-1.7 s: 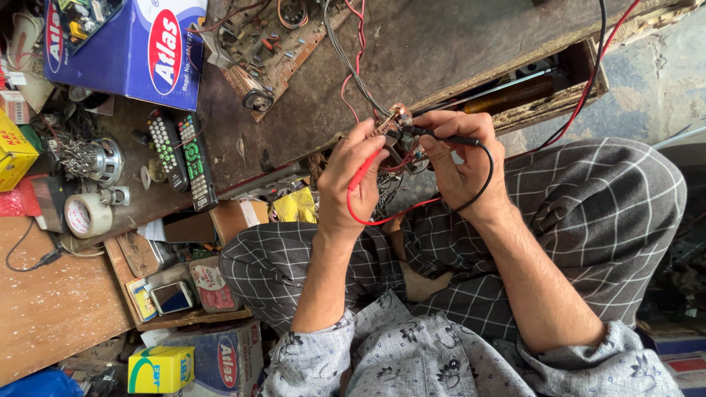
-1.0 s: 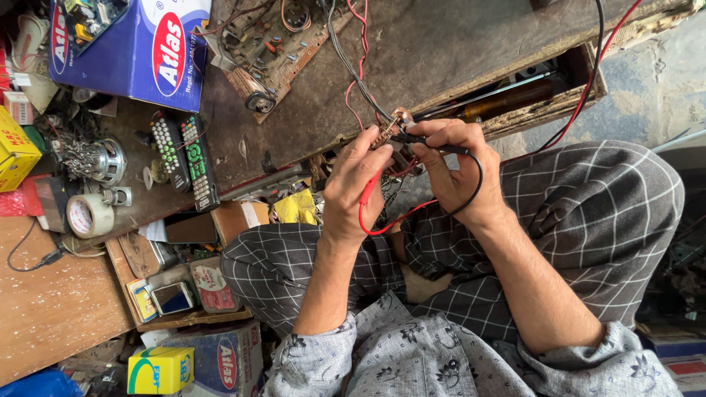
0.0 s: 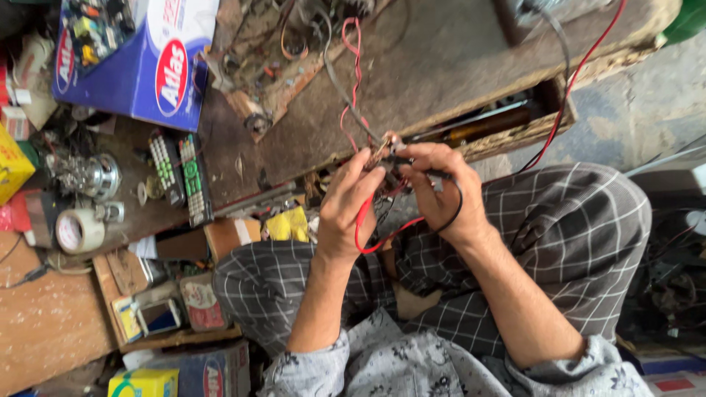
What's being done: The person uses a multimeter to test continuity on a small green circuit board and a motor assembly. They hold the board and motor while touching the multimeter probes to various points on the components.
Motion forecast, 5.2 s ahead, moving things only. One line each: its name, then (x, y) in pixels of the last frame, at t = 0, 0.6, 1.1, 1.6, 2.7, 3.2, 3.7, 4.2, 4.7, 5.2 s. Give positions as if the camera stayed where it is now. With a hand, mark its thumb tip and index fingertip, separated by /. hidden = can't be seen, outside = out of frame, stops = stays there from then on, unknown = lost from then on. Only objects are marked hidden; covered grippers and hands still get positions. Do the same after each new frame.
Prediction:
red multimeter probe: (366, 206) (350, 189) (351, 189) (355, 191) (358, 191) (353, 192) (358, 193) (360, 196) (363, 203) (362, 202)
left hand: (366, 186)/(377, 171) (369, 174)/(361, 165) (370, 173)/(361, 163) (371, 175)/(366, 162) (371, 174)/(369, 160) (374, 176)/(366, 165) (378, 178)/(369, 163) stops
right hand: (408, 170)/(418, 167) (411, 172)/(425, 167) (409, 175)/(423, 168) (403, 177)/(412, 172) (402, 178)/(407, 174) (416, 168)/(429, 159) (417, 166)/(430, 157) (414, 166)/(427, 158) (404, 170)/(419, 165) (404, 168)/(418, 164)

